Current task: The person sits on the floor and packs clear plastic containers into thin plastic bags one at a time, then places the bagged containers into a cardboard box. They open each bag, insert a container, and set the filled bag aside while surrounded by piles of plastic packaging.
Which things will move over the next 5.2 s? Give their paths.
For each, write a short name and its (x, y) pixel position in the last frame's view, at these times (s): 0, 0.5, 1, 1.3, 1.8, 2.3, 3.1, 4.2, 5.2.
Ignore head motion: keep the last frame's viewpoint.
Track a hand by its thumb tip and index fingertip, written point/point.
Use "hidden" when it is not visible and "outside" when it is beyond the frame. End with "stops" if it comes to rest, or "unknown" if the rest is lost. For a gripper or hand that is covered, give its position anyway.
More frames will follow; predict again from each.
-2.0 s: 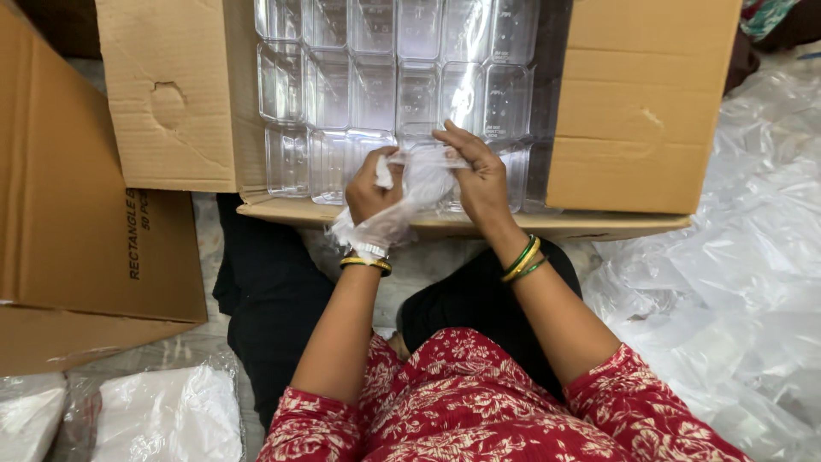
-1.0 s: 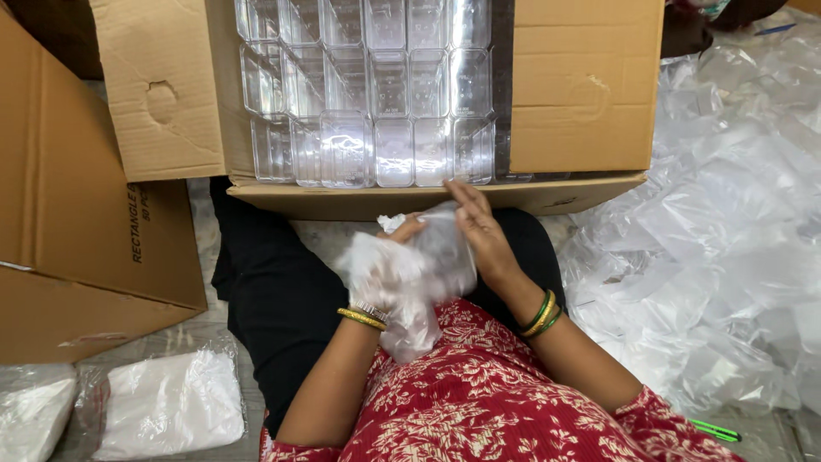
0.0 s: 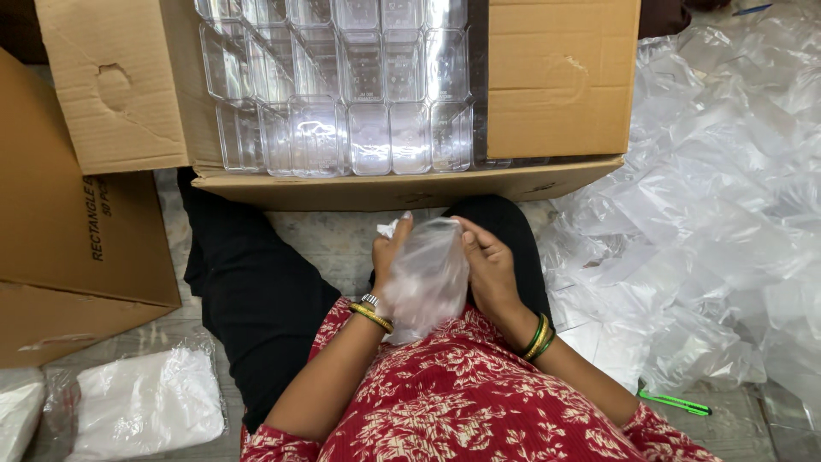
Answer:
bunch of thin plastic bags: (400, 302) (411, 303) (411, 289) (409, 292) (401, 289) (399, 286) (412, 274) (392, 269) (399, 297)
thin clear plastic bag: (430, 272) (463, 267) (740, 236) (690, 226) (690, 226) (690, 226) hidden hidden hidden
clear plastic container: (432, 267) (460, 263) (727, 232) hidden hidden hidden hidden hidden hidden
left hand: (407, 218)/(420, 243) (415, 224)/(415, 242) (410, 223)/(418, 221) (419, 240)/(416, 227) (396, 230)/(402, 233) (395, 227)/(395, 222) (409, 227)/(398, 205) (368, 211)/(361, 212) (369, 218)/(383, 239)
right hand: (464, 238)/(450, 221) (490, 230)/(475, 231) (784, 239)/(795, 233) (657, 232)/(729, 210) (650, 216)/(723, 202) (613, 225)/(671, 206) (430, 238)/(422, 231) (420, 209)/(411, 209) (425, 192)/(414, 209)

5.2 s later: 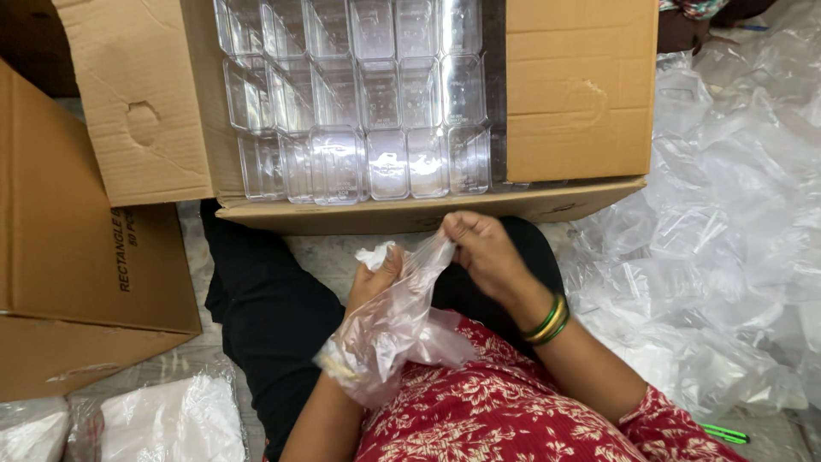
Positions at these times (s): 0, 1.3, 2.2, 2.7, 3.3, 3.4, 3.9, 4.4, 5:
bunch of thin plastic bags: (423, 327) (307, 230) (408, 315) (429, 303) (413, 296) (411, 294) (402, 291) (394, 275) (339, 250)
thin clear plastic bag: (385, 321) (307, 186) (434, 289) (641, 283) (649, 285) (649, 285) hidden hidden hidden
clear plastic container: (337, 166) (337, 167) (434, 289) (635, 289) hidden hidden hidden hidden hidden
cardboard box of containers: (369, 105) (369, 105) (369, 105) (369, 105) (369, 105) (369, 105) (380, 127) (404, 126) (401, 121)
left hand: (392, 247)/(406, 268) (301, 159)/(296, 145) (410, 226)/(419, 233) (429, 244)/(431, 228) (393, 234)/(400, 230) (387, 235)/(393, 229) (376, 236)/(378, 226) (376, 233)/(369, 218) (345, 222)/(340, 208)
right hand: (448, 220)/(437, 238) (357, 144)/(347, 120) (460, 221)/(445, 214) (696, 243)/(688, 227) (619, 236)/(635, 218) (613, 224)/(636, 197) (507, 172)/(541, 118) outside (759, 156)/(810, 121)

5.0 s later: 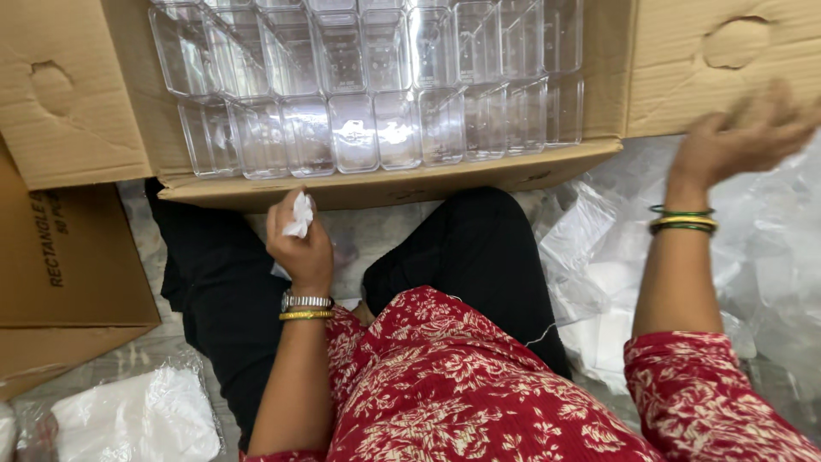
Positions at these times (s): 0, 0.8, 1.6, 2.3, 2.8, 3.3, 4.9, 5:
bunch of thin plastic bags: (303, 231) (210, 99) (294, 90) (300, 73) (310, 87) (283, 73) (124, 63) (131, 73)
cardboard box of containers: (366, 83) (351, 109) stops
batch of clear plastic containers: hidden outside outside outside (366, 1) outside hidden hidden
left hand: (308, 200)/(301, 184) (254, 37)/outside outside outside outside outside outside outside
right hand: (732, 119)/(785, 80) outside outside unknown

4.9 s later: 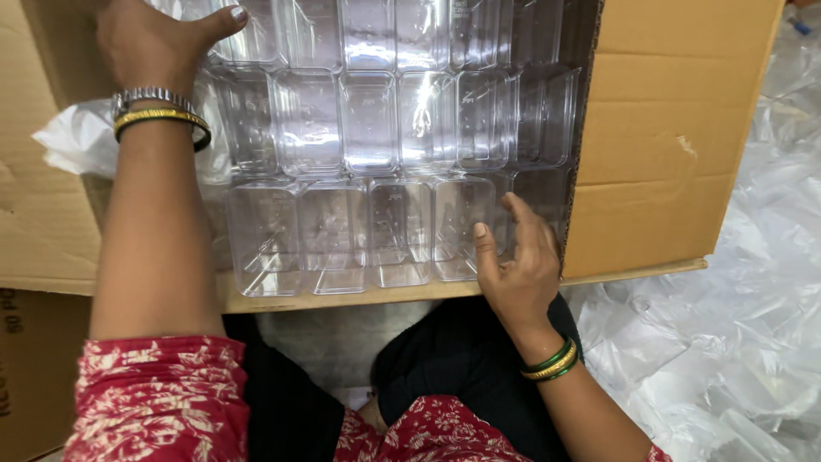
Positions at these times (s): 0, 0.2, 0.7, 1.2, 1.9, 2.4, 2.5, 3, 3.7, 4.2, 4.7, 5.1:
bunch of thin plastic bags: (90, 135) (99, 146) (129, 157) (113, 167) (338, 378) (371, 402) (382, 407) outside outside outside outside outside
batch of clear plastic containers: hidden hidden hidden (211, 58) (362, 272) (375, 280) stops
thin clear plastic bag: hidden hidden hidden hidden hidden hidden hidden hidden hidden (465, 406) (466, 418) (466, 430)
left hand: (239, 22)/(158, 13) (236, 25)/(168, 34) (208, 21)/(171, 36) outside/(140, 45) (376, 290)/(341, 267) (396, 325)/(347, 288) (407, 360)/(366, 316) outside/(452, 416) outside/(452, 442) (456, 460)/(441, 440) (450, 457)/(446, 444) (449, 461)/(454, 454)
right hand: (481, 227)/(510, 199) (473, 223)/(510, 188) (268, 71)/(298, 20) (247, 26)/outside (462, 292)/(498, 238) (510, 335)/(543, 277) (515, 367)/(530, 311) outside/(494, 430) (499, 454)/(494, 440) (520, 455)/(519, 436) (544, 456)/(530, 459) outside

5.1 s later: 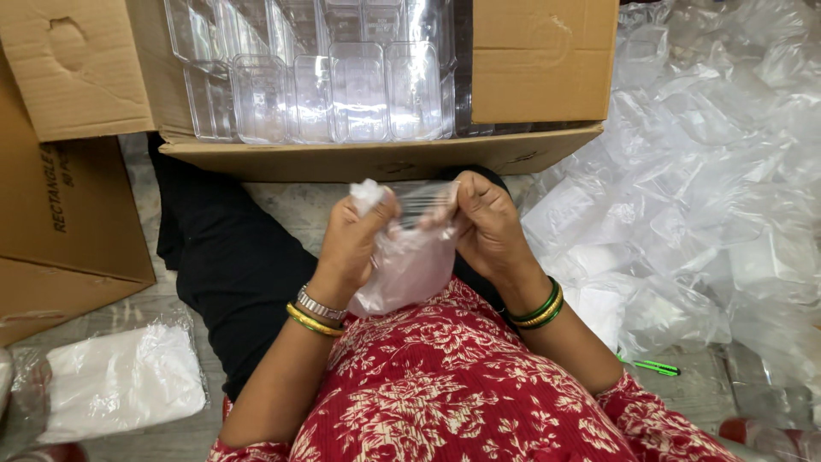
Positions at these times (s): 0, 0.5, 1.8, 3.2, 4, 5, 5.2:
bunch of thin plastic bags: (400, 259) (383, 198) (420, 243) (438, 242) (432, 238) (360, 273) (349, 253)
thin clear plastic bag: (417, 246) (434, 187) (476, 217) (665, 214) stops
clear plastic container: hidden hidden (470, 209) hidden (661, 210) stops
thin clear plastic bag: hidden hidden hidden hidden (440, 217) (382, 244) (358, 181)
left hand: (386, 196)/(392, 200) (366, 108)/(362, 109) (429, 142)/(435, 148) (443, 192)/(442, 176) (431, 184)/(430, 181) (363, 171)/(380, 185) (348, 166)/(366, 175)
right hand: (463, 189)/(450, 209) (453, 89)/(467, 77) (483, 180)/(467, 151) (631, 208)/(696, 189) (459, 197)/(453, 192) (485, 160)/(475, 177) (474, 155)/(486, 133)

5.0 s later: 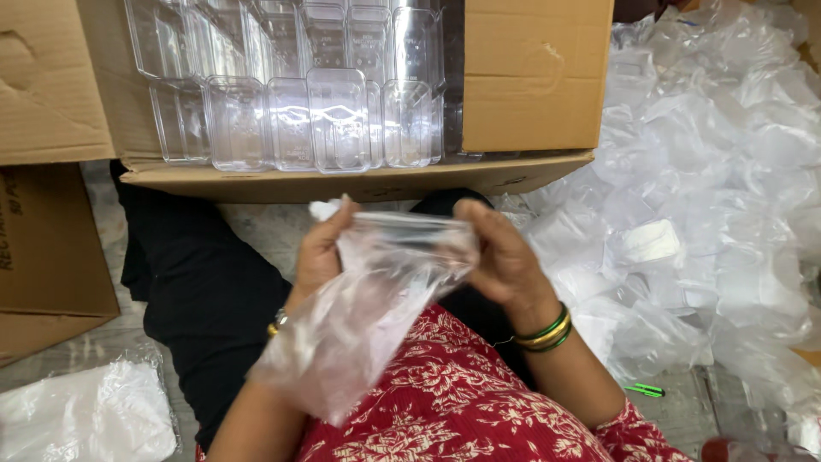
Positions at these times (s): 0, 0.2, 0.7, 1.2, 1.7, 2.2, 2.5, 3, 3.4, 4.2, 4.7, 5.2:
bunch of thin plastic bags: (346, 321) (334, 296) (239, 204) (356, 234) (318, 273) (380, 290) (373, 296) (386, 287) (382, 287) (375, 291) (388, 312) (262, 200)
thin clear plastic bag: (372, 302) (345, 230) (307, 98) (409, 117) (455, 270) (663, 254) (653, 248) stops
clear plastic container: (339, 118) (339, 118) (340, 122) (402, 130) (459, 273) (652, 254) stops
thin clear plastic bag: hidden hidden hidden hidden hidden hidden hidden hidden hidden (399, 267) (389, 273) (330, 101)
left hand: (349, 210)/(368, 224) (333, 202)/(352, 210) (313, 118)/(305, 117) (339, 135)/(343, 149) (378, 184)/(374, 185) (414, 229)/(412, 224) (418, 230)/(403, 236) (410, 237)/(407, 227) (405, 232)/(399, 221) (381, 227)/(381, 227) (375, 220)/(383, 233) (338, 131)/(313, 105)
right hand: (481, 206)/(470, 222) (470, 201)/(482, 177) (363, 84)/(349, 60) (418, 126)/(394, 102) (465, 193)/(444, 193) (726, 248)/(741, 244) (627, 249)/(684, 244) (611, 228)/(645, 216) (411, 249)/(412, 222) (420, 224)/(413, 223) (449, 192)/(434, 206) (382, 121)/(385, 81)

